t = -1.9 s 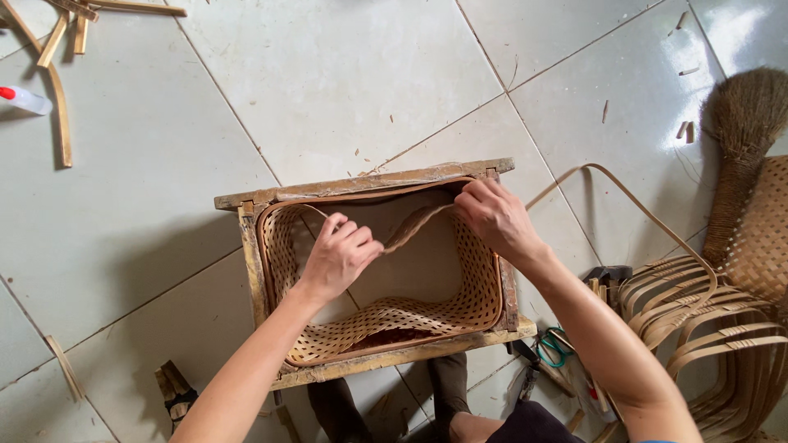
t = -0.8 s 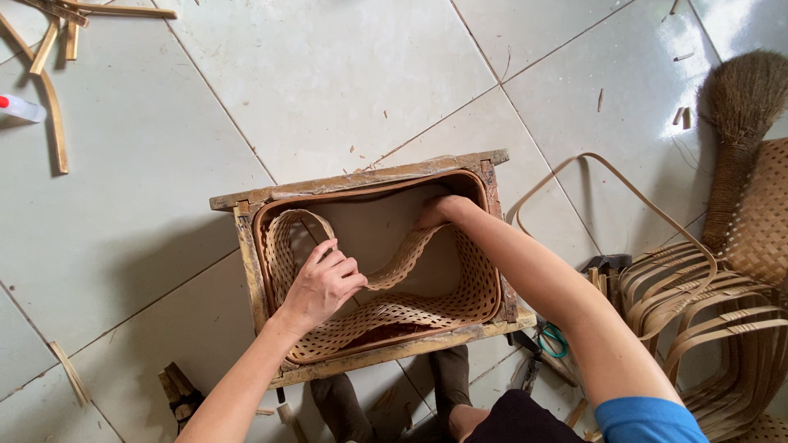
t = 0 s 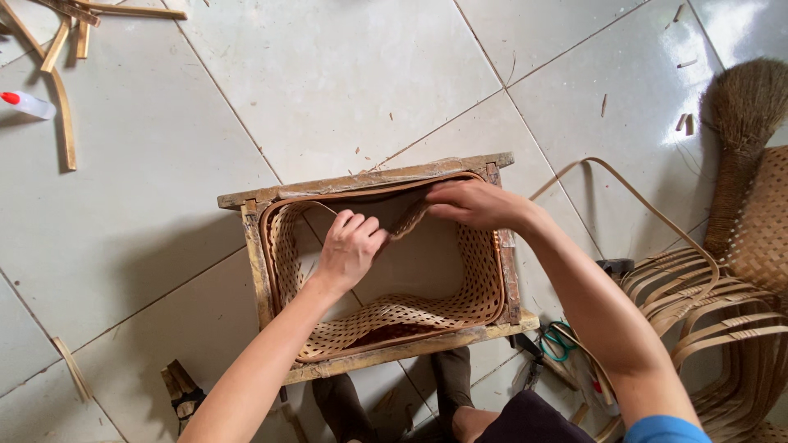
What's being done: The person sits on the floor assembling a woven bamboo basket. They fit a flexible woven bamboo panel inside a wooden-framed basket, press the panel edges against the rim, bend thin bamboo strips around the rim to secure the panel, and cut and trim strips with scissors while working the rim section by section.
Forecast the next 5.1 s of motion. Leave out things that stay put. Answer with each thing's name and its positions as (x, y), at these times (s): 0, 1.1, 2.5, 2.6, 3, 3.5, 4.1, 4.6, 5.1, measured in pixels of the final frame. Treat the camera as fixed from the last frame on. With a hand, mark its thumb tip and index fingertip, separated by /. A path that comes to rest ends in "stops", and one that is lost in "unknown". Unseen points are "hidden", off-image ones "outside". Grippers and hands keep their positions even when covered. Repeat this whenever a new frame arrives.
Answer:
left hand: (374, 234)/(377, 239) (389, 221)/(387, 221) (396, 212)/(378, 165) (394, 211)/(377, 166) (391, 205)/(375, 168) (404, 346)/(416, 308) (388, 334)/(412, 315) (380, 327)/(402, 315) (403, 215)/(387, 152)
right hand: (433, 210)/(428, 197) (478, 183)/(478, 184) (360, 268)/(353, 244) (363, 240)/(353, 229) (360, 236)/(352, 225) (485, 357)/(463, 299) (494, 352)/(475, 295) (496, 328)/(496, 318) (406, 195)/(405, 185)

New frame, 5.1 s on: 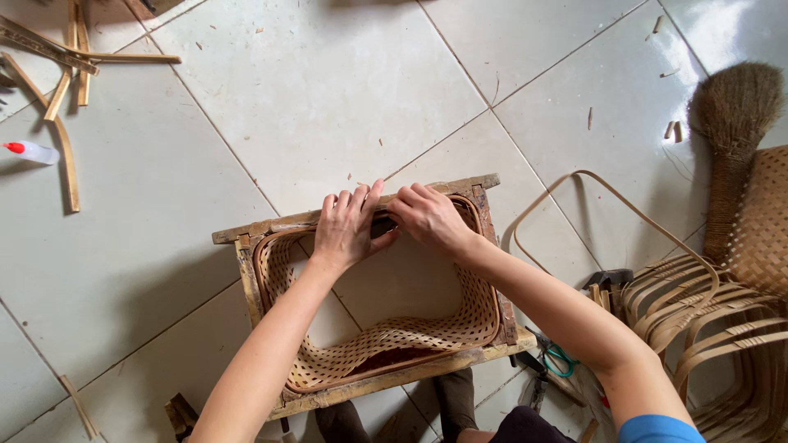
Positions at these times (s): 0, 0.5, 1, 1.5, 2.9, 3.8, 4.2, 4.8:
rectangular bamboo strip hoop: (616, 263) (616, 263) (616, 263) (616, 263) (616, 263) (698, 199) (376, 245) (394, 293)
left hand: (395, 237)/(376, 177) (391, 237)/(374, 183) (382, 222)/(375, 187) (377, 225)/(372, 192) (377, 223)/(368, 200) (490, 343)/(499, 293) (426, 334)/(442, 313) (411, 337)/(424, 332)
right hand: (396, 217)/(394, 209) (401, 222)/(394, 211) (397, 214)/(397, 208) (356, 266)/(352, 255) (359, 369)/(351, 353) (581, 296)/(563, 272) (668, 263)/(599, 180) (433, 233)/(428, 226)

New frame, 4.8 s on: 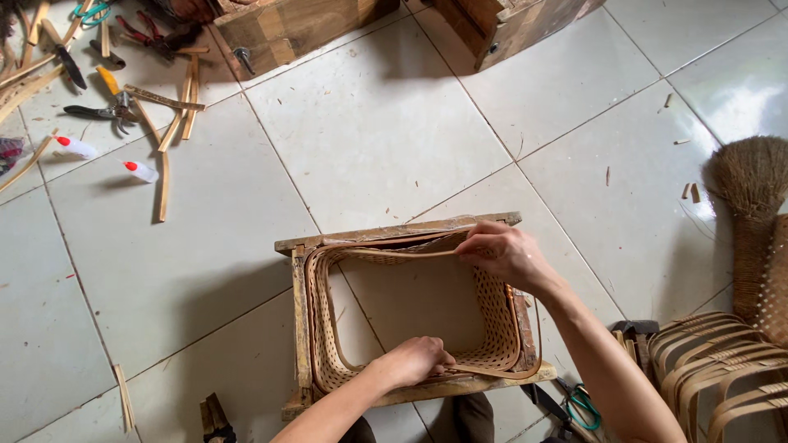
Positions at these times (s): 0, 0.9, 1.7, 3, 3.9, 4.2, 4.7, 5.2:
rectangular bamboo strip hoop: (425, 315) (408, 312) (405, 314) (407, 309) (407, 313) (407, 314) hidden hidden
left hand: (436, 366)/(449, 363) (414, 344)/(422, 342) (398, 278)/(403, 256) (356, 368)/(350, 363) (367, 380)/(387, 376) (404, 389)/(408, 384) (425, 409)/(430, 399) (400, 407)/(407, 396)
right hand: (464, 258)/(460, 252) (494, 260)/(482, 244) (488, 310)/(478, 278) (428, 358)/(416, 355) (428, 367)/(417, 364) (448, 368)/(429, 362) (632, 419)/(622, 404) outside

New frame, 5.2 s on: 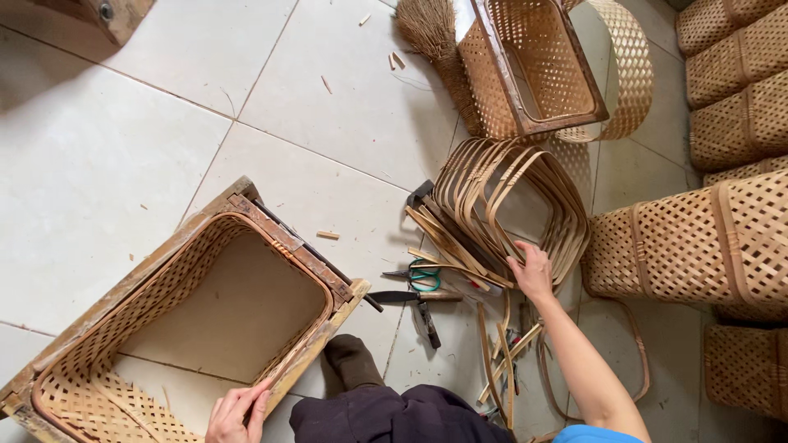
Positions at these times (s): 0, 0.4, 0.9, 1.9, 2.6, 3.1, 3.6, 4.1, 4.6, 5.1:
rectangular bamboo strip hoop: (538, 219) (543, 218) (554, 200) (221, 278) (204, 286) (204, 292) (210, 303) (193, 303) (206, 306) (207, 307)
left hand: (266, 392)/(265, 379) (264, 393)/(265, 378) (271, 388)/(269, 371) (153, 425)/(121, 416) (188, 433)/(179, 431) (230, 438)/(187, 430) outside stops
right hand: (509, 257)/(517, 240) (512, 244)/(518, 239) (523, 242)/(527, 237) (269, 367)/(221, 381) (235, 388)/(214, 400) (241, 387)/(221, 398) (230, 203)/(229, 183) (244, 186)/(250, 189) (301, 269)/(293, 242) (353, 291)/(325, 281)

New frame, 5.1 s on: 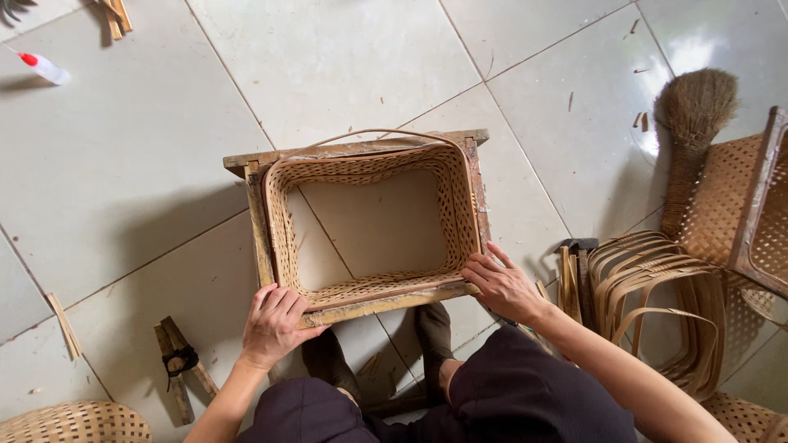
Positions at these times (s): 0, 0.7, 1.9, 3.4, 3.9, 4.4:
rectangular bamboo strip hoop: (372, 220) (379, 238) (377, 246) (383, 242) stops
left hand: (324, 328)/(302, 308) (334, 350)/(313, 329) (352, 323)/(329, 297) (359, 205)/(365, 201) stops
right hand: (477, 295)/(464, 270) (398, 175)/(392, 146) (365, 195)/(360, 189) (280, 260)/(283, 238) stops

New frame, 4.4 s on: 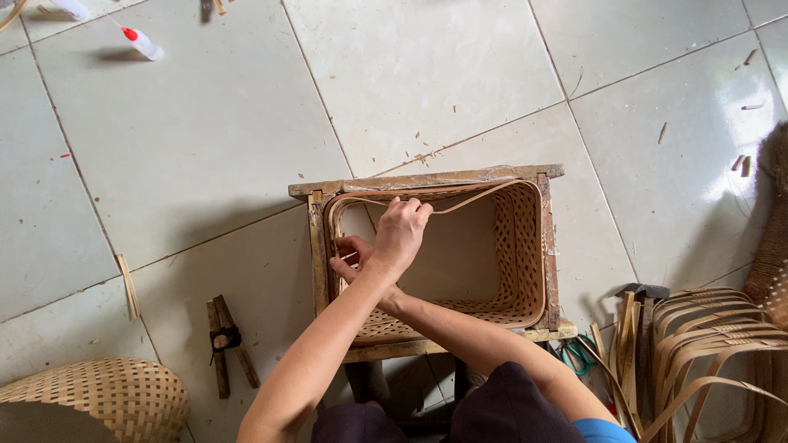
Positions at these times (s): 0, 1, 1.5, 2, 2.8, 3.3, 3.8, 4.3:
rectangular bamboo strip hoop: (436, 261) (425, 268) stops
left hand: (418, 215)/(423, 214) (448, 209)/(452, 208) (447, 221)/(448, 221) (444, 222)/(445, 222) (444, 218)/(446, 220) (442, 226)/(444, 201) (448, 228)/(449, 192) (455, 220)/(447, 170)
right hand: (332, 262)/(336, 242) (532, 252)/(549, 237) (535, 246)/(540, 234) (534, 239)/(537, 235) (537, 239)/(539, 232) (535, 207)/(523, 177) (524, 214)/(519, 180) (427, 336)/(429, 323)

